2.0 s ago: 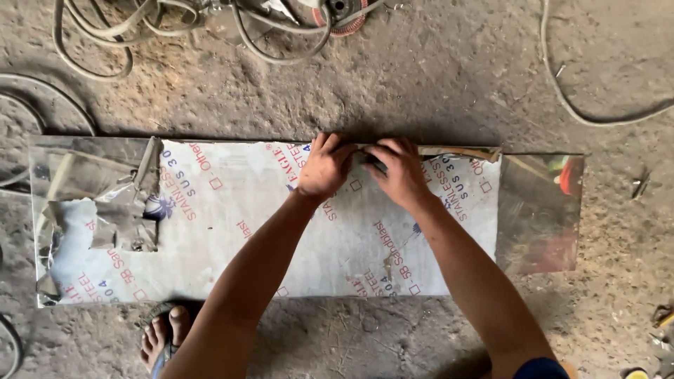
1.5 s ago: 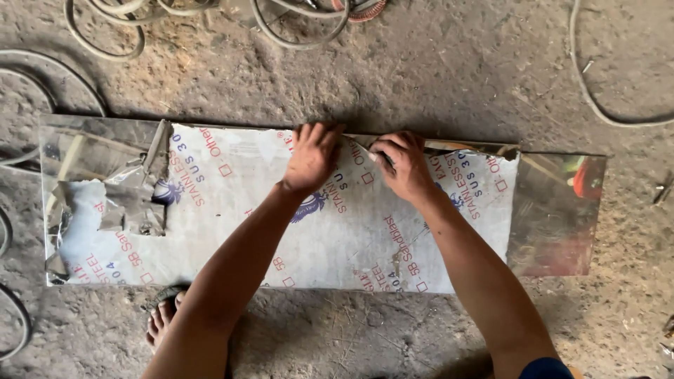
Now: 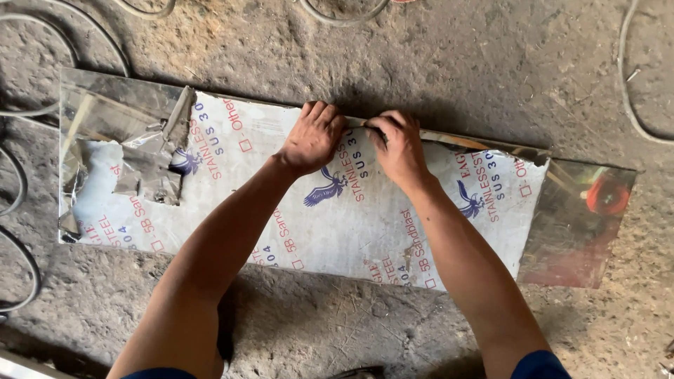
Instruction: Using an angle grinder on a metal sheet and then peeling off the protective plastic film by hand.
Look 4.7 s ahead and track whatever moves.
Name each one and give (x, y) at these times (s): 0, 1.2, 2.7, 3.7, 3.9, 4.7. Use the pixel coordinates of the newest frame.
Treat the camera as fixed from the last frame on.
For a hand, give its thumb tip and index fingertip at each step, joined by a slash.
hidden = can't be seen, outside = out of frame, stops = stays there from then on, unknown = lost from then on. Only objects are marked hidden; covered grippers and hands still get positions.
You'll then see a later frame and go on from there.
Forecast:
white printed protective plastic film: (316, 195) (306, 200) (297, 203) (298, 204) stops
left hand: (348, 131)/(340, 126) (289, 110)/(284, 106) (207, 109)/(208, 108) (231, 119)/(228, 110) (241, 120)/(234, 106) (227, 113)/(222, 103)
right hand: (366, 134)/(370, 123) (330, 122)/(333, 115) (315, 132)/(316, 126) (298, 131)/(300, 126) (293, 128)/(293, 114) (274, 125)/(273, 113)

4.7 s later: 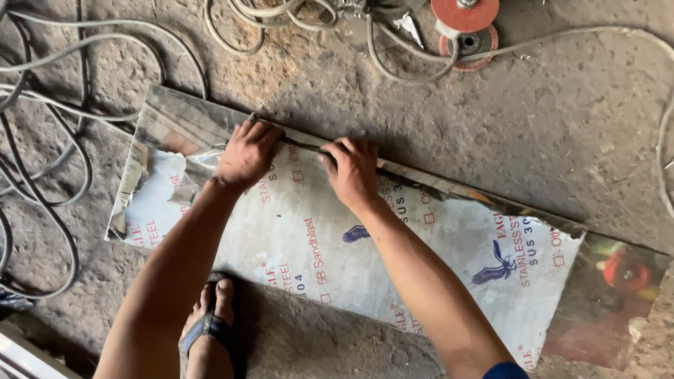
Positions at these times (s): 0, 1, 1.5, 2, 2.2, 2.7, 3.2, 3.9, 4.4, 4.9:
white printed protective plastic film: (337, 240) (340, 240) (368, 243) (364, 246) (362, 246) (408, 270) (376, 245) (389, 252) (391, 255) (397, 260)
left hand: (284, 143)/(282, 134) (263, 165)/(265, 158) (443, 212)/(452, 206) (554, 233)/(558, 228) (547, 227)/(547, 220) (546, 207)/(544, 210) (552, 220)/(555, 221) (545, 225)/(556, 224) (572, 218)/(568, 216) (551, 212)/(557, 210)
right hand: (324, 159)/(325, 148) (359, 190)/(355, 173) (511, 244)/(525, 232) (586, 321)/(590, 315) (552, 314)/(556, 311) (503, 318)/(520, 298) (462, 309)/(500, 289) (470, 307)/(496, 290) (466, 303)/(494, 286) (462, 304)/(493, 287)

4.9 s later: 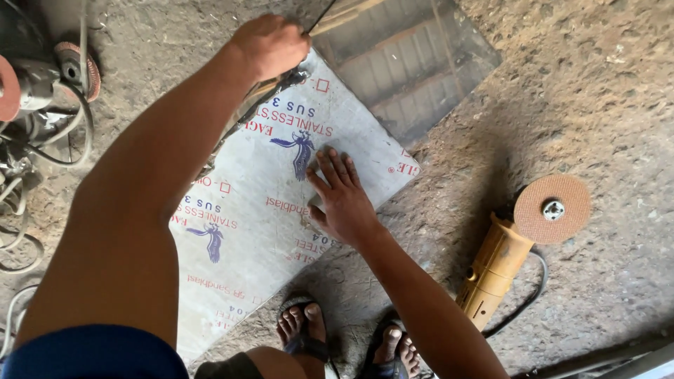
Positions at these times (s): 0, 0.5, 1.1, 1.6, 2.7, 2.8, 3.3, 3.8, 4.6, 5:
left hand: (278, 59)/(280, 50) (281, 50)/(293, 36) (315, 49)/(306, 45) (313, 44)/(308, 45) (315, 58)/(310, 48) (312, 56)/(312, 54) (311, 61)/(310, 60) (314, 60)/(315, 60) (321, 72)/(318, 56) (315, 61)/(313, 64)

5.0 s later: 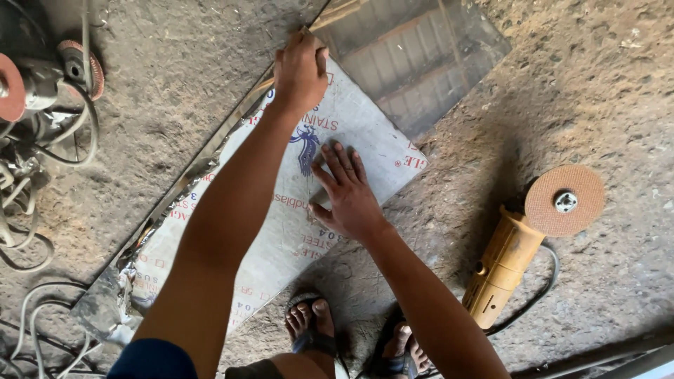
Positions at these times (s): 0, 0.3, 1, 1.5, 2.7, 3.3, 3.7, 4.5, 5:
left hand: (321, 53)/(319, 56) (328, 56)/(325, 43) (318, 64)/(323, 60) (317, 68)/(326, 65) (330, 65)/(326, 59) (314, 69)/(321, 64) (328, 64)/(330, 58) (338, 70)/(337, 61) (336, 68)/(330, 61)

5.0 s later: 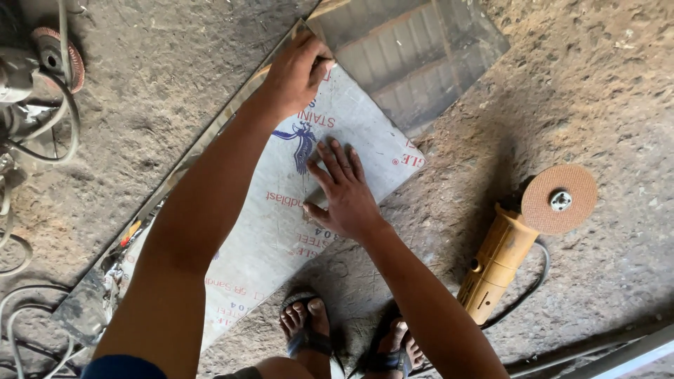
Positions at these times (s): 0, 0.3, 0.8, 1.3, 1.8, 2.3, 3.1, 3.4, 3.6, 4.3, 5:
white printed protective plastic film: (226, 244) (227, 244) (226, 242) (229, 241) (229, 244) (229, 247) (233, 239) (229, 243) (229, 247) (230, 243) (244, 237)
left hand: (331, 65)/(325, 58) (331, 70)/(333, 63) (324, 81)/(329, 57) (329, 71)/(330, 62) (339, 69)/(337, 75) (337, 67)/(332, 55) (333, 80)/(330, 71) (338, 78)/(335, 62) (339, 79)/(334, 75) (319, 57)/(326, 54) (344, 86)/(338, 87)

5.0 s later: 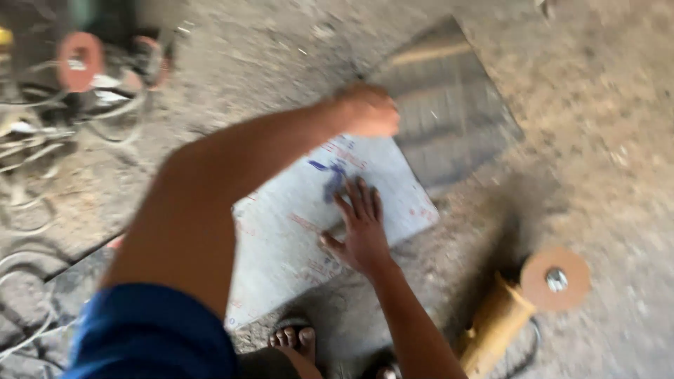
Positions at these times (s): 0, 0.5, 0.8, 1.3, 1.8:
left hand: (377, 135)/(371, 135) (378, 115)/(377, 118) (372, 86)/(371, 77) (271, 213)/(271, 192) (271, 208)/(243, 180)
right hand: (321, 234)/(335, 195) (319, 233)/(332, 191) (322, 231)/(333, 187) (340, 234)/(340, 191) (423, 164)/(420, 134)

